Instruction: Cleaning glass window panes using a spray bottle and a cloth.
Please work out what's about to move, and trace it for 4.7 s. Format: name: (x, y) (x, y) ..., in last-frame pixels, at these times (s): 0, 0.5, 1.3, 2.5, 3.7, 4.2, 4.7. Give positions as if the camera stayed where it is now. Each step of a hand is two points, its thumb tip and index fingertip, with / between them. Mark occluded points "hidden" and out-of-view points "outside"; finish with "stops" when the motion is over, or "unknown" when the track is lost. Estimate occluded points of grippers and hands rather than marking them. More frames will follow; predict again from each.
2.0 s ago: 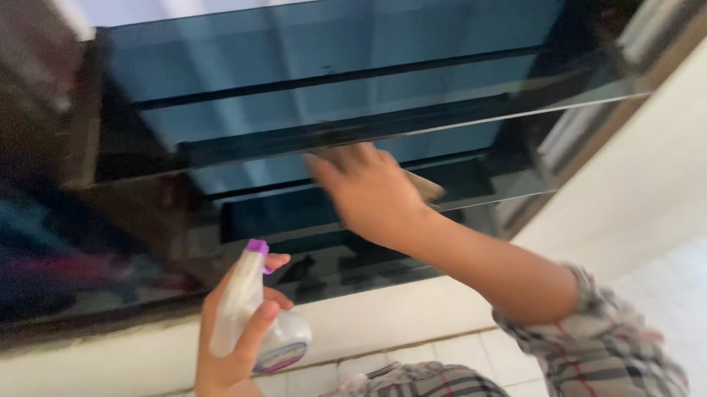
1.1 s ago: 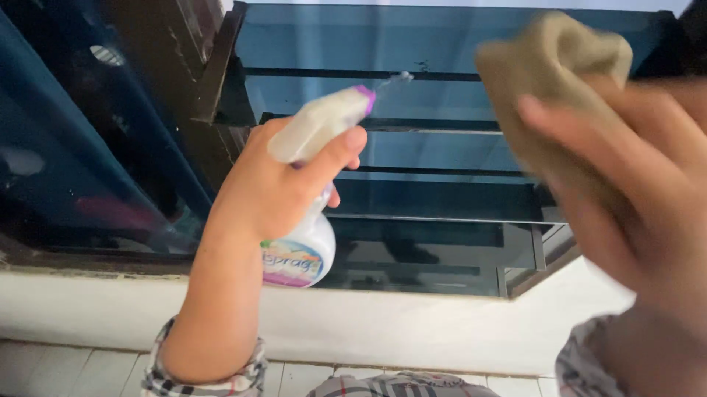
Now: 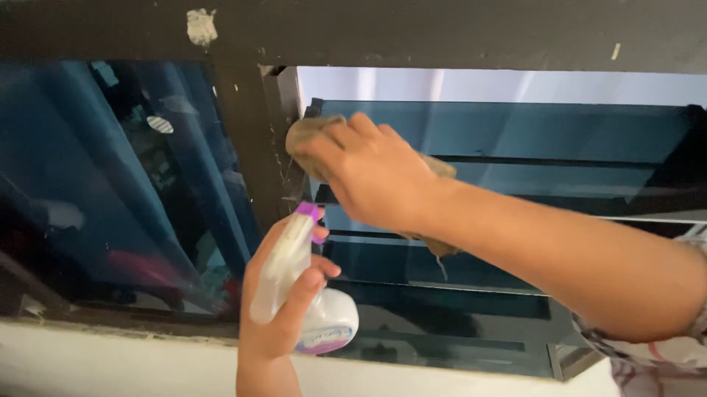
clear spray bottle with purple nozzle: (307, 289) (301, 291) (323, 300) (514, 294) (514, 291) (491, 291) (426, 310)
olive-brown cloth: (345, 160) (325, 183) (380, 153) (663, 135) (590, 147) outside (686, 148)
left hand: (318, 267)/(311, 219) (321, 287)/(322, 228) (350, 297)/(346, 229) (566, 308)/(547, 248) (555, 312)/(537, 242) (537, 300)/(518, 241) (461, 311)/(447, 257)
right hand: (338, 182)/(302, 147) (347, 220)/(295, 195) (387, 201)/(347, 169) (652, 128)/(641, 94) (581, 197)/(566, 140) outside (682, 207)/(675, 146)

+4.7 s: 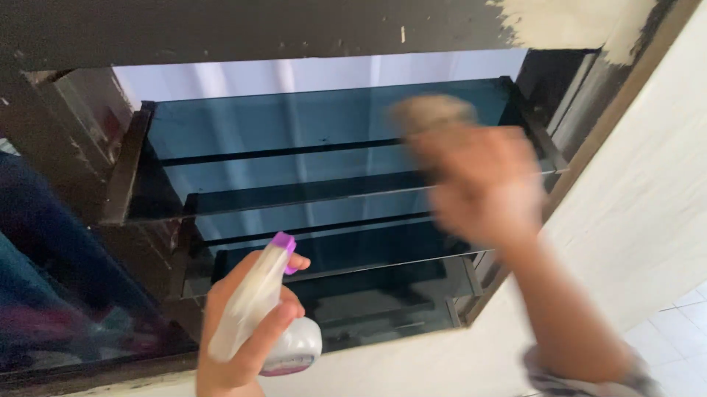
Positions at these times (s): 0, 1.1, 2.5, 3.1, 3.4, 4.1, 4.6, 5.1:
clear spray bottle with purple nozzle: (268, 314) (266, 321) (241, 342) (238, 359) (267, 352) (265, 355) (240, 340) (262, 354)
olive-brown cloth: (440, 138) (458, 196) (326, 222) (227, 250) (418, 231) (339, 247) (267, 293) (393, 255)
left hand: (296, 307)/(292, 260) (290, 300)/(289, 267) (260, 331)/(263, 306) (254, 365)/(265, 328) (289, 349)/(294, 323) (281, 311)/(288, 313) (251, 323)/(258, 293) (278, 336)/(285, 310)
right hand: (453, 182)/(429, 138) (442, 196)/(443, 183) (335, 254)/(308, 230) (244, 281)/(213, 264) (422, 262)/(404, 243) (328, 260)/(328, 237) (230, 313)/(213, 292) (379, 268)/(384, 263)

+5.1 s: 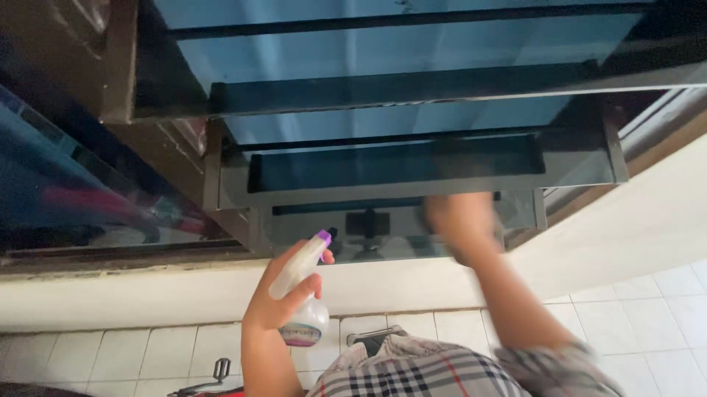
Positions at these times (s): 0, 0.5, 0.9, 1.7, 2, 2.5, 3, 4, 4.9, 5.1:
clear spray bottle with purple nozzle: (303, 293) (357, 282) (353, 275) (291, 315) (287, 314) (292, 303) (285, 313) (395, 283) (407, 274) (390, 270)
olive-brown cloth: (455, 187) (478, 188) (512, 260) (424, 254) (371, 230) (358, 239) (305, 257) (436, 233) (506, 261) (490, 260)
left hand: (321, 279)/(328, 245) (383, 279)/(386, 255) (378, 271)/(386, 238) (321, 296)/(325, 278) (312, 298)/(313, 282) (321, 286)/(320, 273) (305, 298)/(303, 283) (429, 287)/(427, 267) (443, 276)/(438, 264) (422, 271)/(419, 255)
right hand: (434, 200)/(441, 194) (459, 187)/(467, 165) (506, 224)/(507, 203) (421, 264)/(399, 255) (361, 241)/(364, 221) (340, 251)/(341, 247) (296, 281)/(275, 263) (421, 226)/(420, 213) (486, 252)/(489, 239) (470, 248)/(477, 245)

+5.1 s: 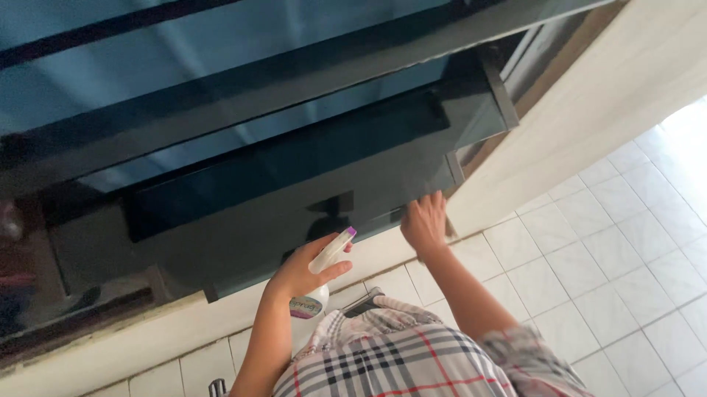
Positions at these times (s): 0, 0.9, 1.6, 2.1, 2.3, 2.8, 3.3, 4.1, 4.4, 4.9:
clear spray bottle with purple nozzle: (318, 276) (222, 357) (234, 331) (286, 309) (303, 297) (313, 282) (300, 287) (245, 331) (230, 353) (217, 342)
olive-brown cloth: (429, 221) (271, 233) (340, 250) (323, 228) (358, 217) (405, 236) (403, 229) (328, 225) (242, 262) (252, 241)
left hand: (351, 267)/(347, 248) (238, 329)/(233, 315) (254, 305)/(248, 283) (315, 296)/(312, 270) (335, 285)/(330, 267) (343, 274)/(339, 255) (327, 274)/(325, 256) (272, 314)/(267, 290) (251, 329)/(247, 307) (237, 317)/(233, 299)
right hand: (407, 215)/(414, 209) (254, 244)/(250, 229) (335, 229)/(341, 220) (303, 255)/(296, 246) (343, 203)/(344, 191) (390, 212)/(391, 195) (393, 206)/(397, 196) (310, 229)/(305, 211) (225, 275)/(220, 265) (226, 247)/(218, 233)

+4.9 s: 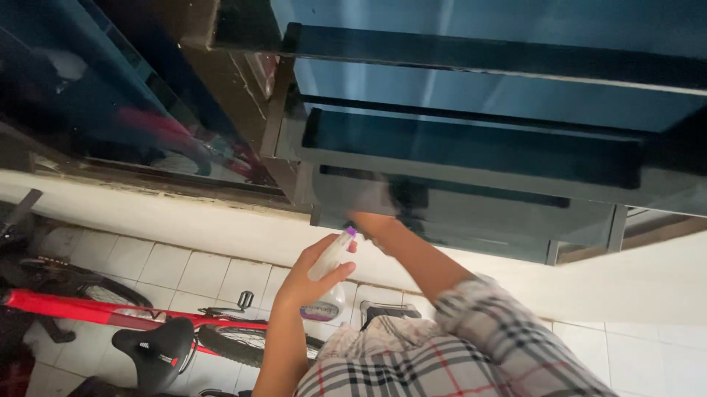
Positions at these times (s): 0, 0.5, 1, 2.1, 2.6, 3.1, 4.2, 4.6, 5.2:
clear spray bottle with purple nozzle: (327, 279) (340, 273) (384, 271) (361, 260) (340, 253) (356, 254) (362, 264) (355, 256) (319, 264)
olive-brown cloth: (370, 210) (452, 252) (407, 218) (453, 157) (503, 183) (420, 199) (433, 202) (518, 179) (344, 149)
left hand: (353, 268)/(353, 251) (367, 263)/(366, 246) (415, 274)/(420, 253) (382, 236)/(383, 219) (357, 223)/(358, 204) (378, 232)/(380, 211) (388, 250)/(390, 229) (378, 235)/(380, 217) (338, 241)/(337, 226)
right hand: (348, 203)/(346, 188) (446, 273)/(449, 252) (391, 235)/(391, 229) (424, 175)/(426, 158) (475, 192)/(478, 177) (386, 207)/(371, 182) (402, 217)/(395, 180) (497, 203)/(508, 190) (328, 171)/(329, 168)

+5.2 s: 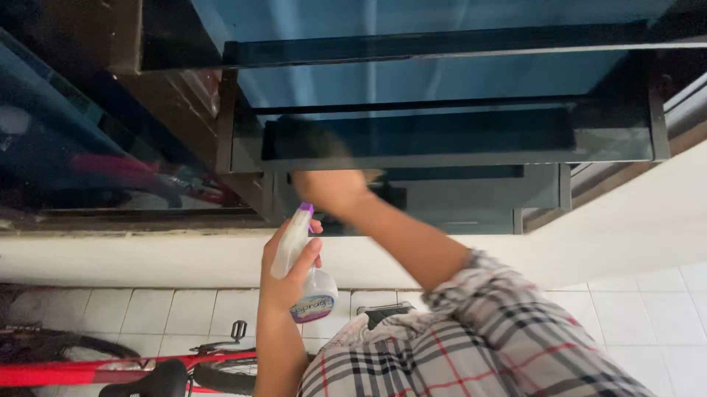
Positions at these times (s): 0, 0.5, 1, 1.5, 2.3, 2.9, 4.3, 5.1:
clear spray bottle with purple nozzle: (305, 267) (287, 277) (311, 264) (367, 253) (377, 242) (377, 241) (286, 231) (321, 245)
olive-brown cloth: (315, 154) (409, 165) (306, 203) (527, 203) (497, 210) (545, 222) (299, 78) (513, 109)
left hand: (319, 241)/(317, 228) (295, 252)/(291, 232) (327, 244)/(323, 220) (396, 236)/(393, 220) (408, 235)/(406, 215) (401, 236)/(402, 204) (297, 217)/(296, 176) (343, 241)/(340, 197)
right hand: (302, 178)/(303, 175) (392, 167)/(394, 162) (308, 232)/(288, 214) (513, 213)/(508, 183) (488, 208)/(483, 175) (542, 221)/(540, 190) (285, 105)/(282, 89) (475, 131)/(470, 90)

